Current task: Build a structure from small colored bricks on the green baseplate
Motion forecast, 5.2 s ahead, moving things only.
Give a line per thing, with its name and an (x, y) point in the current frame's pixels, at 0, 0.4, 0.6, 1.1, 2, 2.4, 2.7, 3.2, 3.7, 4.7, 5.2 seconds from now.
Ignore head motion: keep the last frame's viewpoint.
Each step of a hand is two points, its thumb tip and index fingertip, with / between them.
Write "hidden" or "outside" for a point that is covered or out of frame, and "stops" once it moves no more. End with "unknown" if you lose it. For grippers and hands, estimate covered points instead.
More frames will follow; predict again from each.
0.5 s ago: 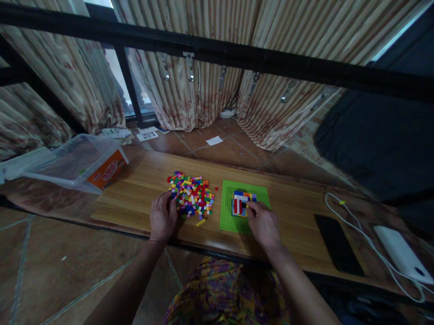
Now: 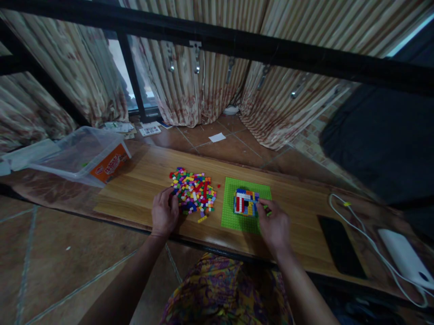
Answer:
left hand: (176, 197)/(175, 191) (175, 197)/(175, 191) (176, 197)/(175, 191) (175, 197)/(175, 191) (175, 197)/(175, 190) (175, 198)/(176, 191) (174, 197)/(176, 190) (175, 198)/(175, 190) (187, 208)/(189, 203) stops
right hand: (259, 204)/(257, 202) (254, 203)/(258, 197) (253, 203)/(258, 197) (252, 203)/(255, 196) (230, 195)/(225, 189) (206, 187)/(201, 184) (203, 174)/(199, 174) (200, 175)/(198, 178) (191, 203)/(186, 205) (238, 209)/(232, 206) (257, 203)/(253, 206)

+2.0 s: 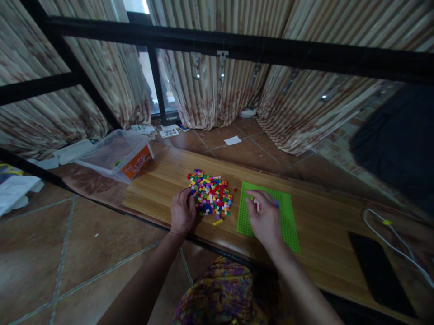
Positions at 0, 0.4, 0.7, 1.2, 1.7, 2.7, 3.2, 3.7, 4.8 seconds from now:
left hand: (193, 197)/(193, 191) (193, 198)/(194, 191) (192, 197)/(194, 191) (193, 198)/(193, 190) (204, 209)/(206, 204) stops
right hand: (249, 199)/(244, 193) (223, 190)/(218, 186) (220, 177)/(216, 176) (217, 177)/(215, 180) (209, 204)/(203, 206) (256, 214)/(250, 211) (276, 211)/(272, 213) (273, 213)/(270, 214) (272, 211)/(270, 212)

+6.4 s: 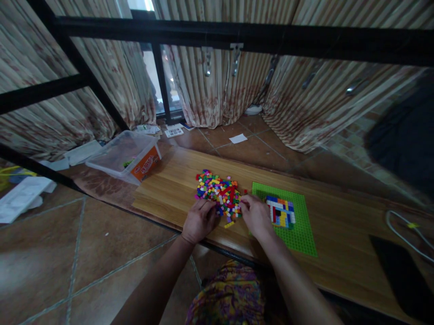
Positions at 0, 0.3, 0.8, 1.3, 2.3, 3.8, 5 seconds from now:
small lime green brick: hidden hidden hidden (259, 210) hidden (260, 247) (296, 212)
left hand: (215, 211)/(218, 206) (208, 209)/(214, 203) (199, 204)/(203, 197) (201, 201)/(203, 196) (233, 262)/(230, 257) (264, 253)/(258, 241) (240, 240)/(236, 234)
right hand: (243, 203)/(239, 203) (232, 199)/(227, 198) (216, 199)/(213, 197) (262, 209)/(259, 204) (244, 241)/(238, 243) (266, 250)/(259, 247) (298, 217)/(294, 208)

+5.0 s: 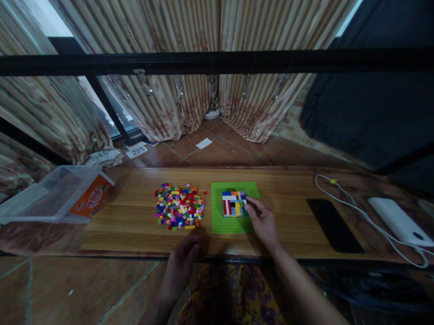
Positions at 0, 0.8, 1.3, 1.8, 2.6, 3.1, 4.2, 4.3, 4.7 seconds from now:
small lime green brick: (245, 201) hidden hidden (250, 209) (212, 255) (226, 254) (244, 206) stops
left hand: (200, 246)/(200, 240) (201, 245)/(201, 241) (193, 247)/(194, 241) (170, 235)/(177, 230) (213, 259)/(216, 256) (224, 254)/(229, 254) (210, 249)/(213, 251) stops
right hand: (247, 205)/(245, 198) (243, 202)/(243, 197) (246, 204)/(245, 199) (252, 212)/(252, 208) (215, 263)/(208, 253) (229, 262)/(222, 254) (246, 205)/(242, 203) stops

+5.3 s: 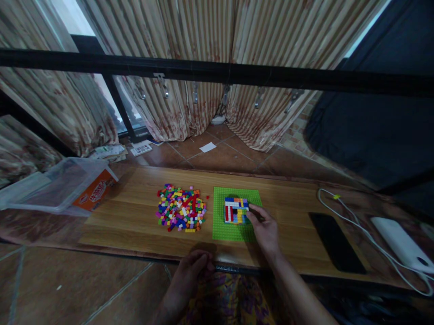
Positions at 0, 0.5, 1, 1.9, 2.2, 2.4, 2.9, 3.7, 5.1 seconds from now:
long yellow brick: (191, 230) (191, 230) (191, 230) (191, 230) (190, 233) (197, 232) (209, 236) hidden (205, 228)
left hand: (211, 256)/(212, 260) (182, 242)/(184, 244) (139, 212)/(138, 208) (150, 204)/(152, 199) stops
right hand: (249, 212)/(249, 207) (246, 207)/(246, 205) (245, 208)/(245, 206) (191, 234)/(188, 234) (192, 234)/(189, 236) (201, 235)/(197, 236) (213, 241)/(208, 239) (191, 230)/(189, 231) (237, 215)/(233, 219)

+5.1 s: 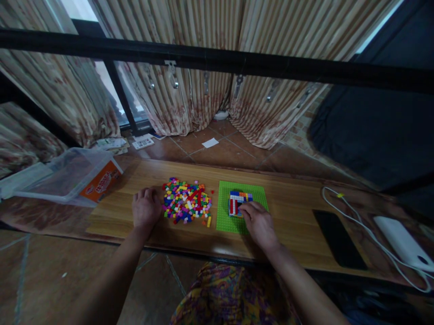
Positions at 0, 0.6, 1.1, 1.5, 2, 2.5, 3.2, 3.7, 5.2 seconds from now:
right hand: (242, 209)/(238, 213) (242, 210)/(237, 213) (247, 209)/(242, 208) (236, 225)/(230, 223) (203, 230)/(198, 231) (186, 211)/(183, 211) (192, 216)/(188, 214) (206, 209)/(202, 203) (203, 191)/(199, 187)

